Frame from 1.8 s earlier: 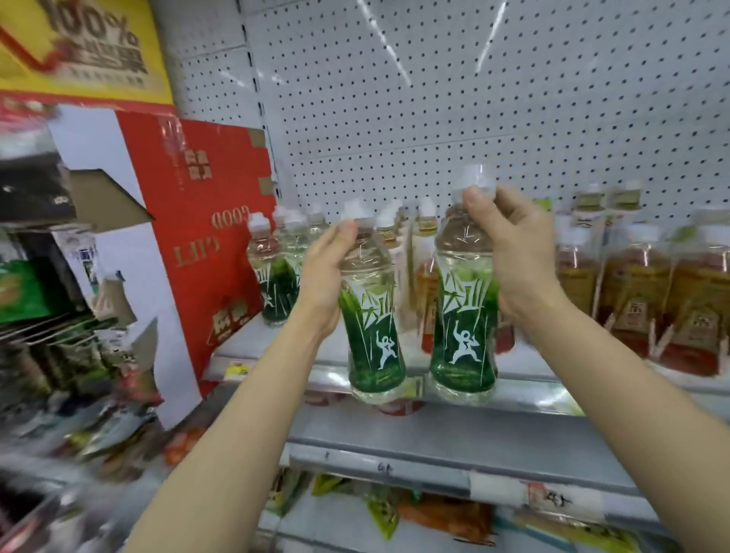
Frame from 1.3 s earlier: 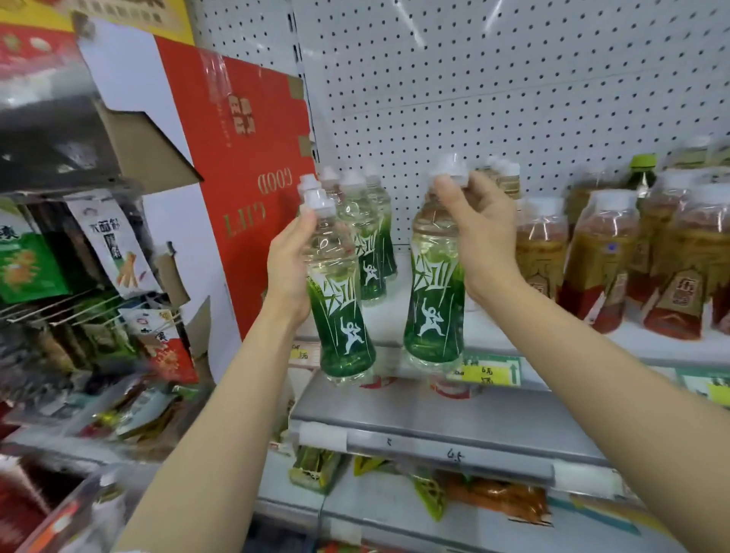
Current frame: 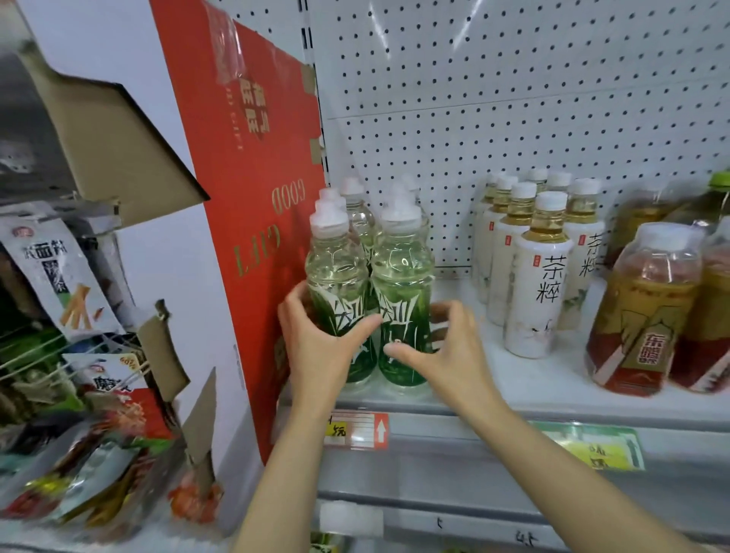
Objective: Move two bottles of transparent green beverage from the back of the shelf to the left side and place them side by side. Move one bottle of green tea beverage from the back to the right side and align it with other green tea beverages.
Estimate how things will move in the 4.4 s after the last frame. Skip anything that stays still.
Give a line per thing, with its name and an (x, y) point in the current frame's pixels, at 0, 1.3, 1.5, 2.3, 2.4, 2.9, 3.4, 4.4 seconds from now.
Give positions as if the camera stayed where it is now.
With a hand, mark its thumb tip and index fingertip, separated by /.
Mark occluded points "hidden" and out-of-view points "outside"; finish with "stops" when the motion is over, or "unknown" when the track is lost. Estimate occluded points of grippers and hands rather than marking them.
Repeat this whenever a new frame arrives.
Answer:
clear green sports drink bottle: (403, 296) (389, 304) stops
large green tea bottle: (709, 205) (709, 205) (709, 205) (698, 242) (698, 239) outside outside outside
left hand: (379, 313)/(316, 277) (644, 333)/(629, 274) outside outside/(704, 180) outside/(705, 191) outside outside outside
right hand: (381, 345)/(422, 305) (667, 395)/(682, 361) outside outside outside outside outside outside

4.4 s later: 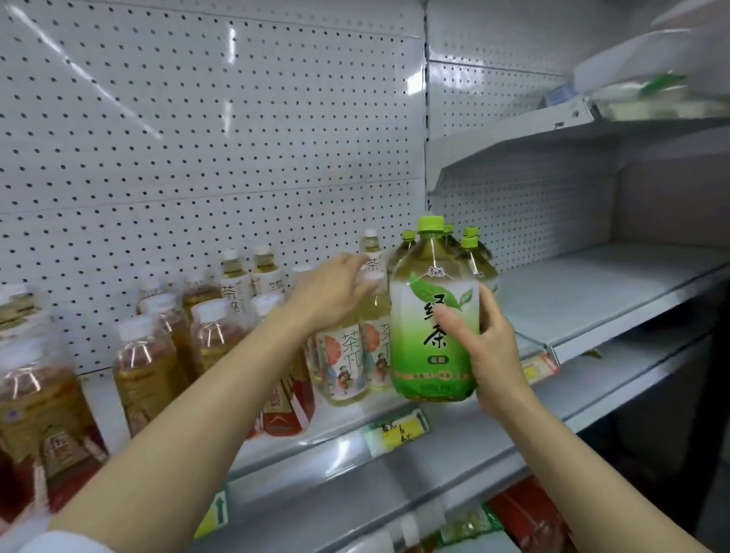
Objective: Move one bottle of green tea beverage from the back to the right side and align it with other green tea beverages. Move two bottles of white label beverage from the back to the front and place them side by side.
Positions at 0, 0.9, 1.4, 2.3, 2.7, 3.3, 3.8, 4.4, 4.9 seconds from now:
large green tea bottle: (433, 314) (534, 287) (511, 288) (499, 290) (496, 289) (508, 279) stops
large green tea bottle: hidden (478, 290) (469, 295) (460, 297) (461, 298) (465, 293) stops
left hand: (379, 279)/(368, 256) (495, 309)/(455, 268) (500, 299)/(443, 291) (480, 315)/(433, 268) (482, 313)/(435, 269) (481, 340)/(475, 278) (459, 344)/(459, 288) (335, 350)/(349, 286) (355, 295)/(337, 247)
right hand: (432, 310)/(455, 283) (540, 290)/(542, 269) (526, 295)/(512, 269) (518, 312)/(488, 295) (516, 310)/(486, 292) (497, 324)/(491, 283) (500, 317)/(494, 277) (380, 350)/(385, 292) (387, 323)/(389, 287)

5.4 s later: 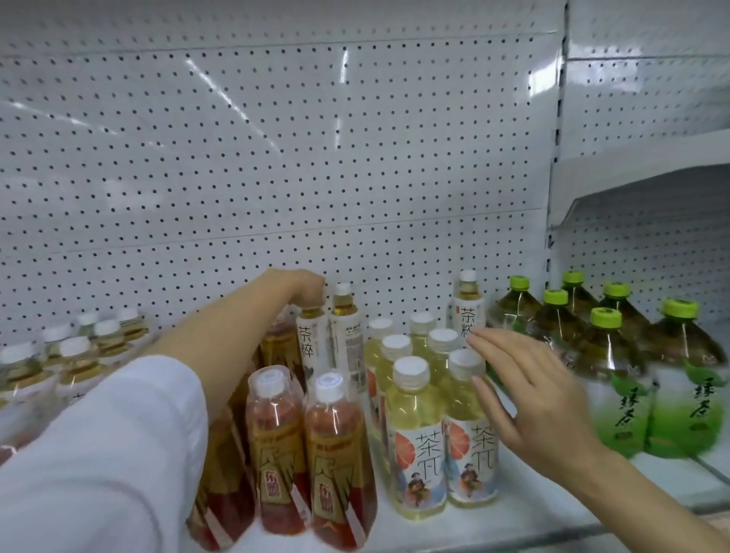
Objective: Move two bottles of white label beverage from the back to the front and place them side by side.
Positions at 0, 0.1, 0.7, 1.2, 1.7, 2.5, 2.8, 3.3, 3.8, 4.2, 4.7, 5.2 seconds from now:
white label tea bottle: (314, 340) (313, 340) (280, 264) (207, 245) (127, 190) outside outside outside outside stops
white label tea bottle: (347, 339) (347, 339) (347, 337) (340, 333) (321, 233) (72, 374) (27, 427) outside outside outside outside (24, 476)
brown and red label drink bottle: (27, 504) (27, 504) (27, 504) (27, 504) (27, 504) (27, 504) (27, 504) (27, 504) (27, 504) (27, 504) outside (57, 547)
left hand: (318, 298)/(317, 284) (315, 308)/(310, 299) (274, 221)/(270, 207) (195, 181)/(193, 161) (82, 57)/(109, 82) outside outside outside outside outside outside (55, 492)/(5, 441)
right hand: (472, 372)/(472, 334) (467, 358)/(466, 322) (340, 296)/(340, 262) (327, 300)/(340, 296) (316, 139)/(318, 161) (38, 230)/(39, 255) outside outside outside outside outside (8, 496)/(40, 424)

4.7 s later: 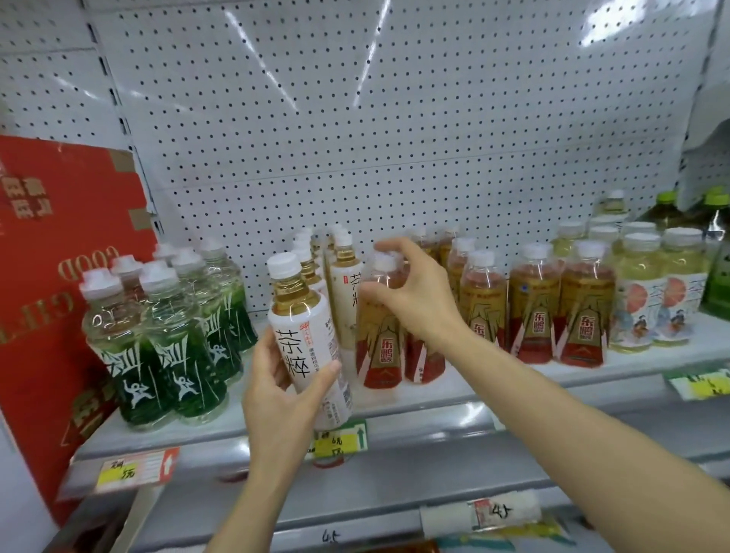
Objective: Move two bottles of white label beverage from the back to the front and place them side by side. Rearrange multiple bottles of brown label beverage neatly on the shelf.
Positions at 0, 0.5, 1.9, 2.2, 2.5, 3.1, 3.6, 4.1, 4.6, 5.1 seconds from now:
white label tea bottle: (308, 345) (362, 318) (383, 307) stops
brown and red label drink bottle: (381, 323) (474, 327) (658, 304) outside (729, 280) outside stops
brown and red label drink bottle: (423, 342) (423, 342) (424, 317) (411, 320) (422, 318) (430, 319) stops
brown and red label drink bottle: (534, 304) (534, 304) (534, 304) (534, 304) (534, 304) (534, 304) (534, 304) (538, 302) (536, 269) (535, 272)
brown and red label drink bottle: (460, 274) (460, 274) (460, 274) (460, 274) (460, 274) (460, 274) (460, 274) (471, 265) (466, 261) (470, 258)
left hand: (338, 368)/(289, 321) (389, 327)/(340, 296) (480, 346)/(415, 308) (450, 330)/(397, 308) (456, 325)/(410, 306) (474, 244)/(446, 219) (494, 230)/(462, 244) (469, 250)/(459, 244) (469, 249)/(459, 234) (468, 250)/(459, 236)
right hand: (362, 283)/(375, 246) (458, 289)/(463, 248) (624, 313)/(656, 277) (728, 284)/outside (703, 287)/(728, 263) outside (530, 254)/(516, 221) (520, 269)/(509, 244) (524, 251)/(515, 224) (520, 248)/(517, 226)

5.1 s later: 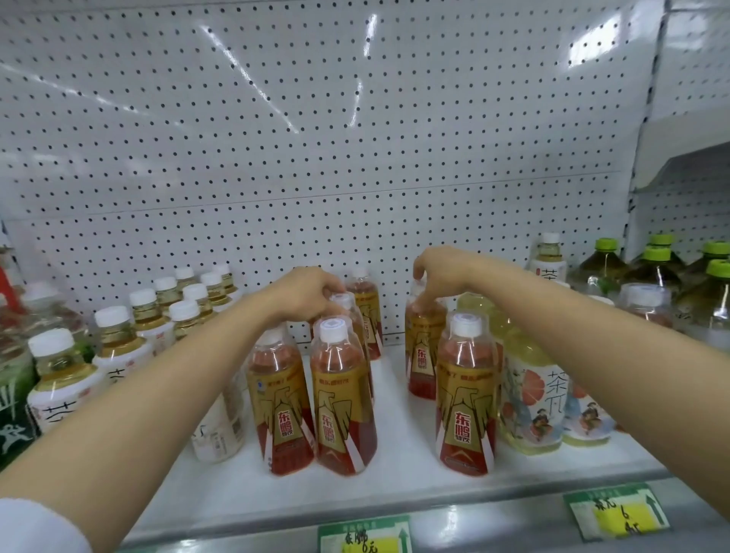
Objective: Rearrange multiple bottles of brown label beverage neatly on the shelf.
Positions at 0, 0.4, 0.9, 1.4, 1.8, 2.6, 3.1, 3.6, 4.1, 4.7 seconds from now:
brown and red label drink bottle: (281, 399) (281, 399) (281, 399) (281, 399) (281, 399) (281, 399) (277, 395) (306, 380) (323, 357) (305, 352)
brown and red label drink bottle: (342, 397) (340, 397) (362, 335) (355, 320) (351, 316) (337, 320) stops
brown and red label drink bottle: (467, 393) (467, 393) (467, 393) (467, 393) (467, 393) (467, 393) (461, 394) (396, 370) (371, 350) (377, 341)
brown and red label drink bottle: (346, 319) (314, 328) (311, 332) (312, 319) (312, 315) (302, 319) stops
left hand: (347, 308)/(346, 288) (321, 307)/(318, 283) (325, 299)/(305, 296) (335, 288)/(304, 297) (335, 287)/(303, 296) (312, 254)/(291, 259) (319, 420)/(272, 378) (338, 413)/(305, 374) (349, 386)/(321, 356) (387, 367)/(299, 310)
right hand: (412, 306)/(419, 277) (316, 358)/(328, 327) (363, 309)/(344, 284) (370, 293)/(353, 278) (365, 292)/(346, 273) (357, 273)/(362, 251) (421, 377)/(469, 289) (372, 392)/(403, 337) (358, 375)/(388, 343) (404, 328)/(429, 274)

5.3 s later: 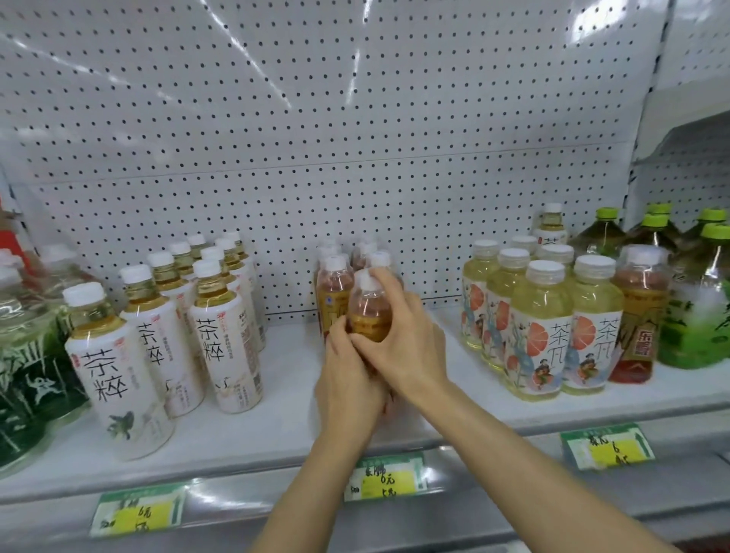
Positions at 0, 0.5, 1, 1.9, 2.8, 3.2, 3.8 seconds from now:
brown and red label drink bottle: (636, 315) (636, 315) (636, 315) (690, 317) (399, 334) (393, 332) (392, 332)
brown and red label drink bottle: (371, 336) (345, 334) (345, 335) (349, 336) (343, 336) stops
left hand: (393, 349)/(349, 310) (373, 345)/(321, 312) (372, 349)/(322, 317) (361, 375)/(340, 334) (363, 380)/(325, 340) (361, 373)/(334, 324) (365, 368)/(350, 326)
right hand: (348, 332)/(369, 268) (475, 308)/(484, 278) (557, 305)/(570, 267) (644, 328)/(723, 261) (378, 363)/(410, 295) (381, 382)/(403, 329) (385, 382)/(386, 311)

